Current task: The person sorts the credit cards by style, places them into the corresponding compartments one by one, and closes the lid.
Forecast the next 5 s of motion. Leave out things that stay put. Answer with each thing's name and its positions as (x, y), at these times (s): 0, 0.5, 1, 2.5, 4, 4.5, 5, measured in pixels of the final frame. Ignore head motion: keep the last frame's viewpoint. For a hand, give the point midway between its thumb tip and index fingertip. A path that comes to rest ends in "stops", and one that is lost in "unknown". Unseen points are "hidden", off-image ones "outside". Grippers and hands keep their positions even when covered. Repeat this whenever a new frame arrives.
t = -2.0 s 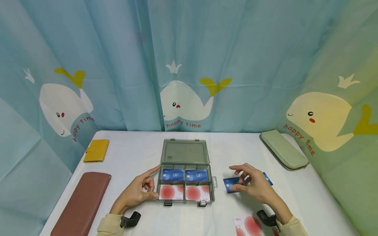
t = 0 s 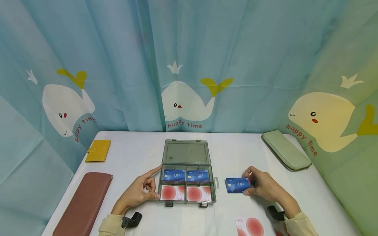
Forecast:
blue VIP card: (238, 186) (235, 184) (227, 173) (190, 170) (176, 173) (174, 173) (173, 175)
right hand: (252, 186) (250, 179) (241, 171) (205, 170) (189, 173) stops

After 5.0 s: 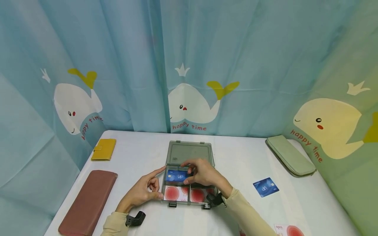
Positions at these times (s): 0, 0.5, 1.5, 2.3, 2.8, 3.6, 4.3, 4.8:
blue VIP card: (266, 187) (266, 187) (265, 188) (265, 187) (265, 187) (266, 186) (253, 170) (240, 165)
right hand: (190, 175) (222, 166) (270, 182) (270, 186) (275, 188) (274, 187) (264, 168) (251, 166)

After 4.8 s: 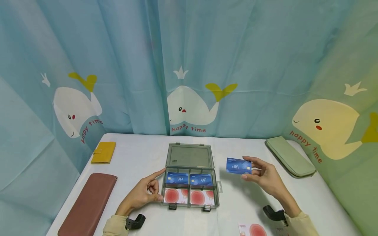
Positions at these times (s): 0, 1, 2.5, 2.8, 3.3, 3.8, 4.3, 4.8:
blue VIP card: (239, 167) (213, 169) (200, 177) stops
right hand: (250, 167) (226, 171) (213, 179) (220, 178) (254, 191) (270, 217) (265, 233) (266, 235)

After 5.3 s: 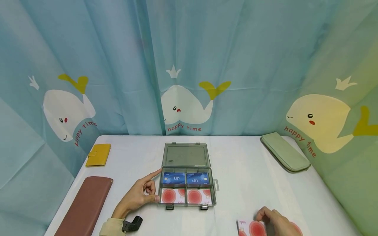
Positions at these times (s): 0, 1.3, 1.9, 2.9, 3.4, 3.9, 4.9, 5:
white card with red circles: (252, 229) (231, 201) (209, 194) (178, 191) (174, 192) (173, 194) stops
right hand: (265, 230) (244, 198) (223, 193) (190, 192) (186, 193) (184, 194) (189, 195) (195, 193)

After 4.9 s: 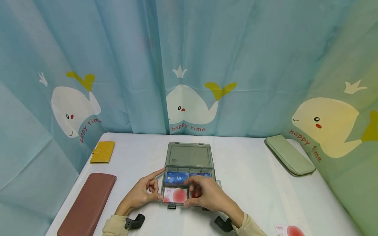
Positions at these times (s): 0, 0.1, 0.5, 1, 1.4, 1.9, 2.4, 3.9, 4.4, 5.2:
white card with red circles: (290, 231) (290, 231) (290, 231) (290, 231) (290, 231) (290, 231) (295, 234) (286, 227) (262, 206) (231, 191)
right hand: (191, 195) (198, 194) (236, 195) (275, 208) (293, 215) (303, 224) (302, 231) (298, 222) (276, 200) (248, 191)

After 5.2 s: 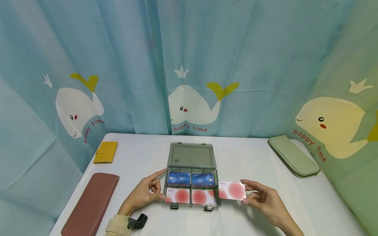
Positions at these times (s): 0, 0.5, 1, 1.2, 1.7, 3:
white card with red circles: (232, 191) (220, 194) (210, 196) (209, 195) (206, 195) hidden
right hand: (250, 192) (237, 194) (227, 196) (226, 196) (222, 196) unknown

